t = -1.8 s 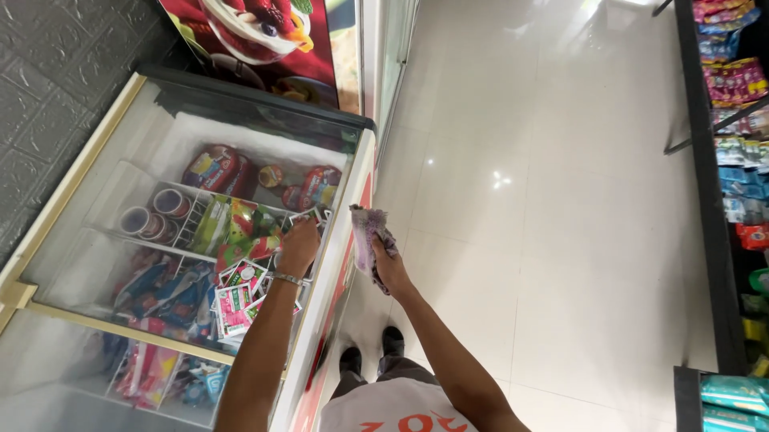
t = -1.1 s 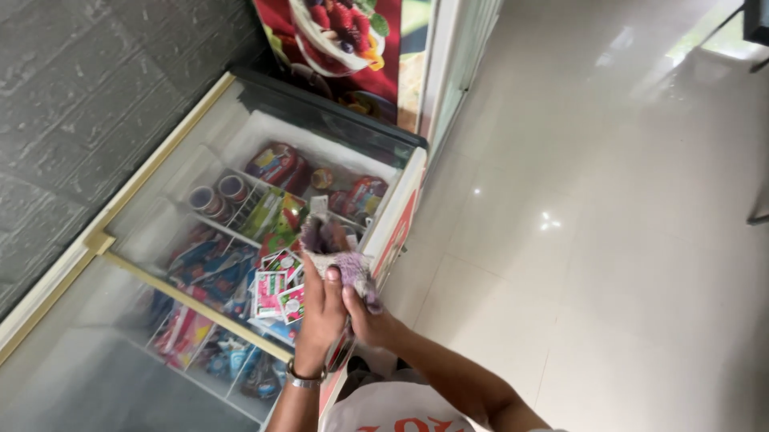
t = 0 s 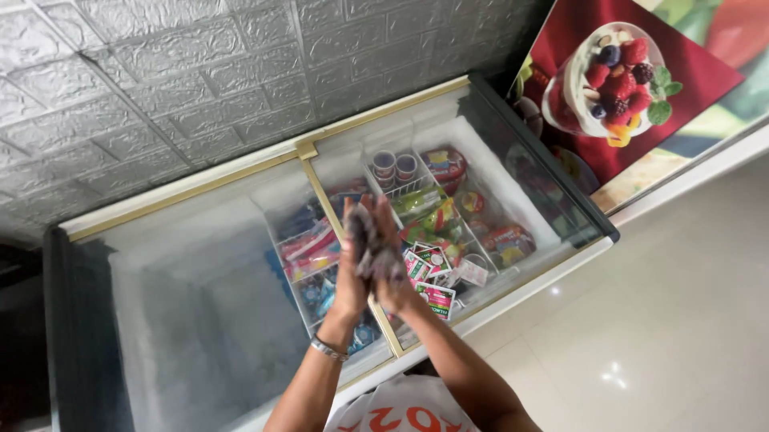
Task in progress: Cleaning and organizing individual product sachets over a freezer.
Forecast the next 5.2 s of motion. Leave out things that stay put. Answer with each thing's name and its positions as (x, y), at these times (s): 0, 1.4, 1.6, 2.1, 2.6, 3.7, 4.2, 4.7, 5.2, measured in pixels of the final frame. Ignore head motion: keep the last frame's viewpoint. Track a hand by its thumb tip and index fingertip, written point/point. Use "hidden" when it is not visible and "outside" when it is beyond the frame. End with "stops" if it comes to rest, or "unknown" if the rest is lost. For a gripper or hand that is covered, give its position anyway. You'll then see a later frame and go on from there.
purple and white striped cloth: (374, 246) (438, 240) stops
bunch of pink and green sachets: (429, 280) (369, 275) (375, 276) (365, 269) (361, 280) (363, 260) (353, 264) (344, 262) (325, 276)
left hand: (342, 242)/(352, 201) (361, 272)/(356, 269) (368, 281)/(360, 275) (350, 268)/(345, 267) (349, 269)/(353, 269) (348, 271)/(346, 267) (347, 274)/(346, 272) (338, 274)/(318, 255) (326, 278)/(327, 281)
right hand: (372, 265)/(373, 212) (386, 261)/(381, 226) (382, 275)/(372, 249) (395, 307)/(399, 285) (395, 309)/(399, 291) (386, 264)/(388, 250) (370, 276)/(371, 258) (359, 284)/(355, 269) (387, 262)/(384, 253)

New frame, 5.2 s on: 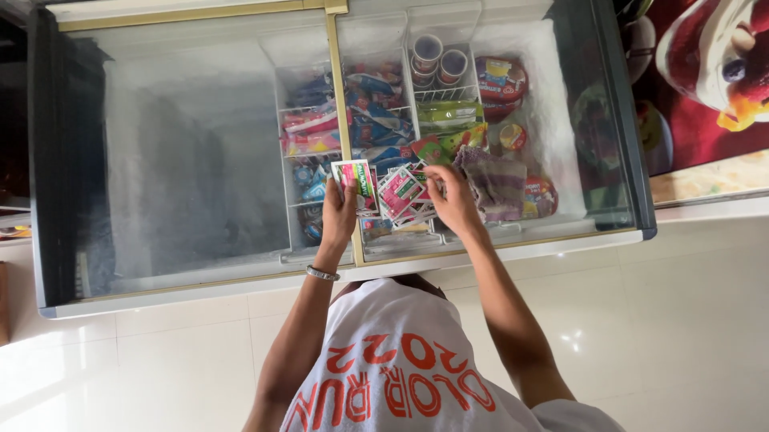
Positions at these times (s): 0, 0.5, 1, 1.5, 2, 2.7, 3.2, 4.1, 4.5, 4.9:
bunch of pink and green sachets: (352, 179) (368, 184) (377, 180) (386, 188) (361, 180) (379, 188) (375, 182) (354, 185) stops
left hand: (354, 182)/(353, 185) (364, 186)/(366, 187) (380, 189)/(383, 181) (385, 193)/(386, 190) (361, 184)/(360, 179) (389, 203)/(381, 197) (380, 191)/(366, 170) (351, 190)/(346, 177) (351, 192)/(345, 181) (355, 194)/(348, 185)
right hand: (424, 184)/(423, 172) (445, 179)/(452, 173) (435, 175)/(433, 173) (429, 195)/(429, 170) (454, 176)/(460, 168) (419, 199)/(433, 185) (410, 188)/(406, 185) (424, 201)/(427, 187) (415, 194)/(401, 194) (399, 212)/(413, 183)

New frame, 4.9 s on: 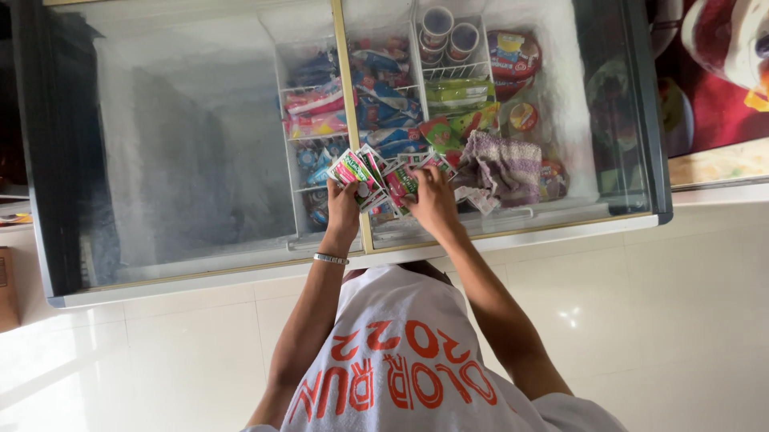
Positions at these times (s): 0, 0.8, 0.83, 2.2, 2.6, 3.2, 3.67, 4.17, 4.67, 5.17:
bunch of pink and green sachets: (357, 175) (364, 179) (364, 178) (366, 183) (366, 186) (373, 192) (364, 210) (372, 196) (389, 192) (363, 204)
left hand: (357, 181)/(350, 172) (363, 179)/(364, 168) (361, 178)/(365, 169) (366, 181)/(368, 171) (364, 185)/(366, 176) (372, 194)/(370, 181) (364, 207)/(358, 194) (376, 197)/(366, 188) (380, 208)/(385, 180) (368, 214)/(372, 193)
right hand: (402, 201)/(417, 171) (416, 191)/(396, 166) (421, 189)/(400, 161) (439, 182)/(445, 170) (435, 185)/(455, 172) (430, 198)/(416, 198) (440, 173)/(430, 163) (439, 149)/(451, 130) (414, 180)/(413, 156) (369, 210)/(372, 182)

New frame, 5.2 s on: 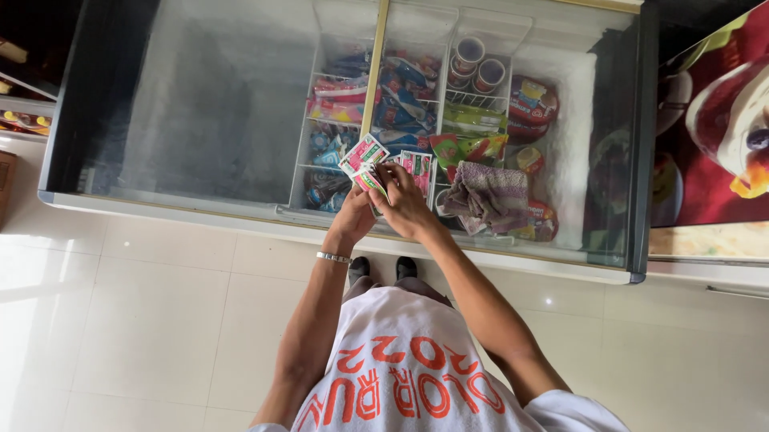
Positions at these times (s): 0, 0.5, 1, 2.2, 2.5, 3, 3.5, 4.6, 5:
bunch of pink and green sachets: (373, 180) (352, 189) (359, 184) (366, 188) (369, 184) (376, 179) (370, 186) (349, 184) (352, 195)
left hand: (374, 191)/(384, 175) (348, 193)/(361, 176) (354, 186)/(366, 174) (365, 189)/(368, 178) (366, 186)/(373, 175) (379, 190)/(375, 168) (368, 187)/(376, 177) (344, 191)/(348, 176) (356, 204)/(360, 181)
right hand: (378, 184)/(386, 162) (411, 178)/(426, 160) (391, 175)/(395, 151) (431, 196)/(420, 161) (416, 160)/(425, 164) (389, 178)/(401, 186) (387, 182)/(397, 148) (396, 189)/(423, 168) (362, 171)/(358, 156)

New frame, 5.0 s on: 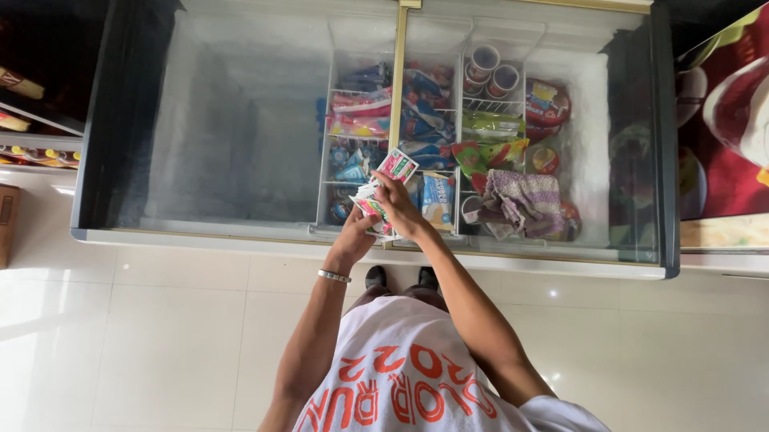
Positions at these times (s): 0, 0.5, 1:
bunch of pink and green sachets: (374, 208) (357, 203) (376, 193)
pink and green sachet: (398, 167) (395, 174) (414, 168)
left hand: (378, 216)/(379, 193) (349, 212)/(355, 195) (371, 201)/(376, 184)
right hand: (384, 184)/(376, 169) (409, 191)/(404, 175) (418, 184)/(422, 182)

